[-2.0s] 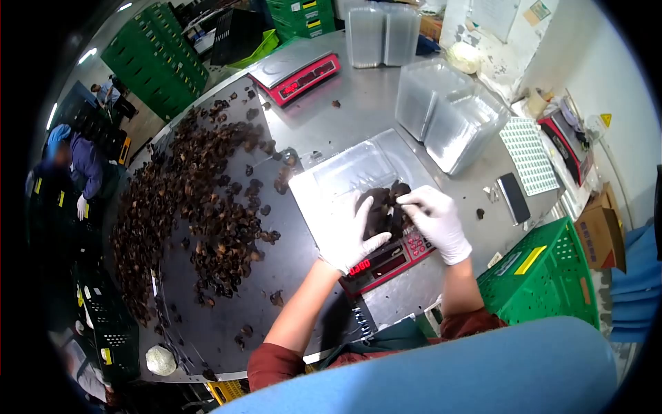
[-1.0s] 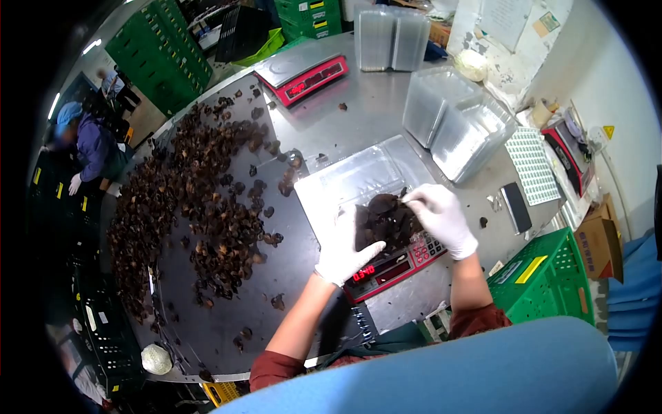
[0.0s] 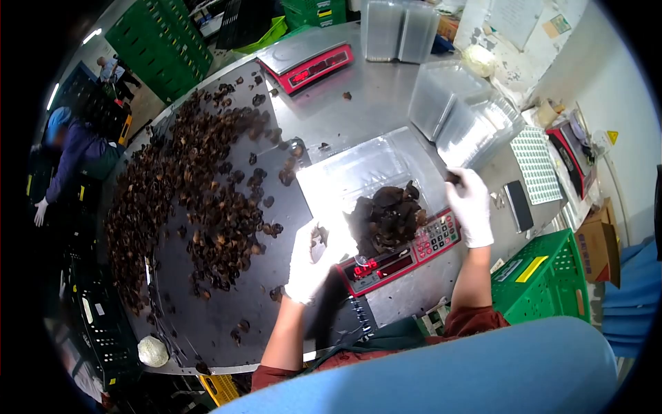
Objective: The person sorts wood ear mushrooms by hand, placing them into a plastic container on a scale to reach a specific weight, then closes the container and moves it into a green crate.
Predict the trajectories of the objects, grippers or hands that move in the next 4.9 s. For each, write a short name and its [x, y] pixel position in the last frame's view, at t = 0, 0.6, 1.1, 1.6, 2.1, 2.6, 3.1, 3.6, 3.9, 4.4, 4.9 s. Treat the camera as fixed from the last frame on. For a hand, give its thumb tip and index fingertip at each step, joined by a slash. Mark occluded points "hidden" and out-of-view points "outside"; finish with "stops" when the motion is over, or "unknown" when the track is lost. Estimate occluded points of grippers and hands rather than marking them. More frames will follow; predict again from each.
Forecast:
clear plastic clamshell container: [379, 199] [381, 198] [362, 230] [344, 256] [304, 325] [462, 346] [556, 331] [541, 279] [540, 285] hidden hidden
clear plastic clamshell container: hidden hidden hidden hidden hidden hidden hidden hidden hidden [479, 124] [453, 70]
dark wood ear mushroom piece: [453, 178] [484, 221] stops
left hand: [335, 247]/[319, 217] [364, 254]/[355, 248] [313, 253]/[322, 252] [314, 289]/[308, 282] [275, 309]/[274, 299] [377, 355]/[394, 321] [386, 312]/[394, 290] [396, 307]/[401, 290] [363, 312]/[362, 296] [332, 324]/[327, 308] [324, 345]/[316, 329]
right hand: [450, 183]/[451, 170] [423, 167]/[425, 153] [407, 247]/[406, 215] [393, 268]/[395, 257] [344, 283]/[352, 286] [490, 326]/[494, 300] [566, 329]/[564, 333] [542, 282]/[538, 291] [583, 250]/[584, 247] [498, 145]/[501, 139] [468, 138]/[465, 129]

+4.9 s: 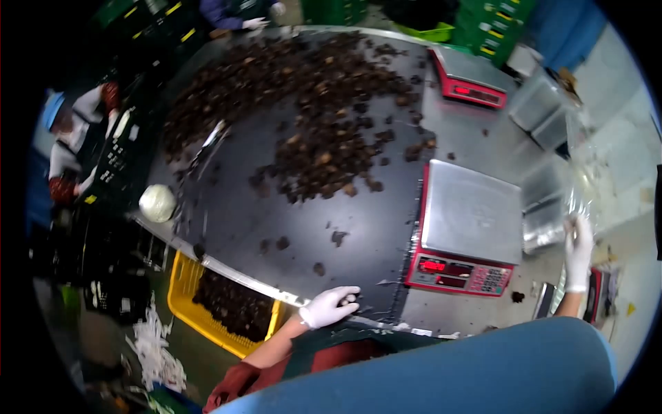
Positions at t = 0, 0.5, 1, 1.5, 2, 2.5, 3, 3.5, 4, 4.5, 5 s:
clear plastic clamshell container: [579, 176] [487, 218] stops
dark wood ear mushroom piece: [338, 238] [338, 238] [336, 236] [316, 261] [321, 263] hidden hidden hidden hidden hidden hidden
dark wood ear mushroom piece: [518, 297] [518, 297] [518, 297] [518, 297] [518, 297] [518, 297] [518, 297] [527, 303] [512, 282] [481, 284] hidden
dark wood ear mushroom piece: [490, 332] [490, 332] [490, 332] [490, 332] [490, 332] [490, 332] hidden hidden hidden [492, 288] hidden
handful of wood ear mushrooms: hidden hidden hidden hidden [283, 258] [316, 294] [319, 293] [321, 295] [331, 296] [340, 294] [350, 281]
left hand: [356, 307]/[357, 290] [278, 257]/[275, 241] [278, 250]/[286, 248] [273, 258]/[275, 259] [284, 258]/[288, 250] [322, 280]/[326, 283] [328, 280]/[330, 285] [330, 281]/[331, 284] [340, 283]/[343, 282] [347, 280]/[356, 278] [344, 267]/[354, 262]
right hand: [569, 224]/[571, 218] [457, 262]/[464, 242] [336, 238]/[333, 231] [313, 267]/[310, 257] [317, 266]/[314, 253] [446, 303]/[449, 294] [515, 318]/[520, 318] [527, 295]/[525, 296] [508, 282]/[508, 283] [486, 288]/[483, 286] [374, 288]/[372, 271]

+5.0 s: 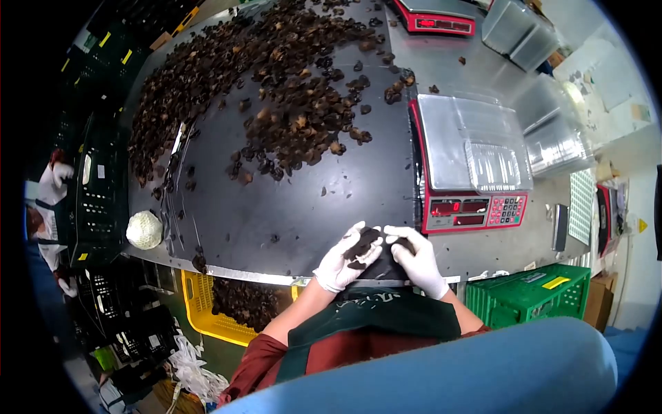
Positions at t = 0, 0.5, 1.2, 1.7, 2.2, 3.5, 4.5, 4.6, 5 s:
heap of wood ear mushrooms: [296, 129] [296, 129] [296, 129] [296, 129] [296, 129] [286, 128] [301, 128] [299, 135] [305, 150]
handful of wood ear mushrooms: [364, 246] [384, 248] [488, 156] [491, 163] stops
left hand: [355, 233]/[363, 224] [396, 266]/[382, 223] [336, 259]/[323, 235] [203, 257]/[194, 248] [189, 270]/[187, 271] [229, 179]/[218, 161] [274, 102]/[271, 89] [282, 103]/[283, 92] [291, 151]/[299, 133]
right hand: [393, 248]/[385, 230] [387, 224]/[366, 223] [495, 151]/[504, 135] [362, 277]/[352, 247] [252, 269]/[242, 260] [305, 128]/[314, 106] [316, 95]/[321, 83] [304, 104]/[306, 92] [316, 160]/[315, 138]

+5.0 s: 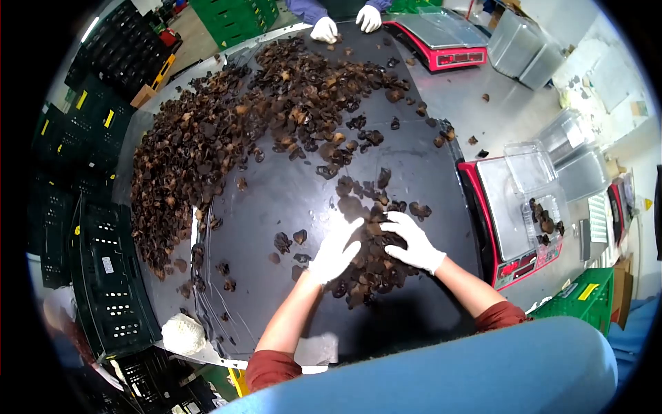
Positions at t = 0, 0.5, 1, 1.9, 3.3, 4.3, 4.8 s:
handful of wood ear mushrooms: hidden hidden [438, 299] [443, 305] [450, 316] [571, 223] [560, 237]
left hand: [357, 245]/[359, 221] [376, 296]/[376, 271] [347, 335]/[345, 320] [397, 327]/[393, 320] [412, 321]/[420, 312] [350, 326]/[329, 316] [369, 320]/[370, 302]
right hand: [386, 250]/[381, 226] [412, 287]/[407, 261] [452, 310]/[448, 296] [468, 300]/[457, 284] [453, 292]/[431, 308] [571, 215]/[572, 203] [442, 281]/[435, 272]

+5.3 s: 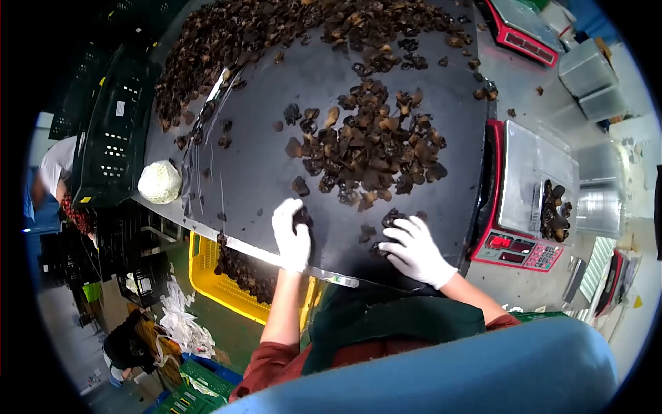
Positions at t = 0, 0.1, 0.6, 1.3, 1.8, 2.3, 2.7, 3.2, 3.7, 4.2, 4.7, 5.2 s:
handful of wood ear mushrooms: hidden hidden hidden hidden [368, 200] [414, 237] [409, 250] [404, 266] [415, 263] [534, 229] [574, 224] hidden
left hand: [297, 225]/[300, 204] [296, 212]/[296, 188] [320, 220]/[318, 202] [304, 200]/[294, 175] [287, 202]/[281, 183] [322, 221]/[316, 214] [366, 269]/[365, 252] [334, 246]/[323, 218] [429, 278]/[418, 236] [410, 233]/[412, 202] [396, 220]/[397, 213] [323, 206]/[322, 199]
right hand: [392, 257]/[384, 245] [409, 254]/[403, 238] [365, 255]/[354, 236] [336, 198]/[331, 184] [365, 199]/[360, 196] [417, 226]/[415, 226] [377, 255]/[378, 249] [399, 257]/[388, 249] [412, 250]/[400, 235] [534, 228]/[534, 224] [568, 215]/[584, 203] [406, 264]/[402, 244]

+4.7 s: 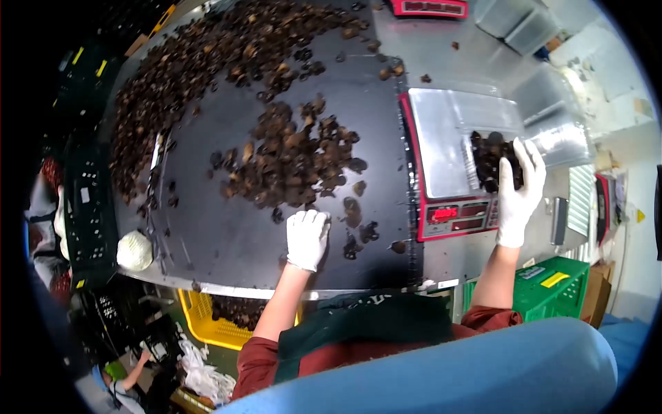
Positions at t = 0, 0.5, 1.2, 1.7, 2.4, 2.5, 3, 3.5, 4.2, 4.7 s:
handful of wood ear mushrooms: hidden hidden hidden [295, 254] [295, 254] [297, 254] [289, 258] [287, 266] hidden hidden
left hand: [329, 226]/[327, 220] [257, 234]/[255, 228] [294, 212]/[292, 194] [264, 244]/[266, 236] [279, 240]/[266, 229] [304, 264]/[298, 245] [278, 254]/[290, 243] [271, 258]/[289, 255] [292, 226]/[290, 214] [259, 211]/[249, 200]
right hand: [504, 161]/[517, 141] [346, 265]/[335, 247] [314, 199]/[310, 176] [346, 233]/[341, 226] [361, 219]/[355, 217] [361, 219]/[353, 215] [355, 249]/[345, 249] [350, 202]/[350, 203] [348, 189]/[345, 178] [297, 200]/[291, 190]

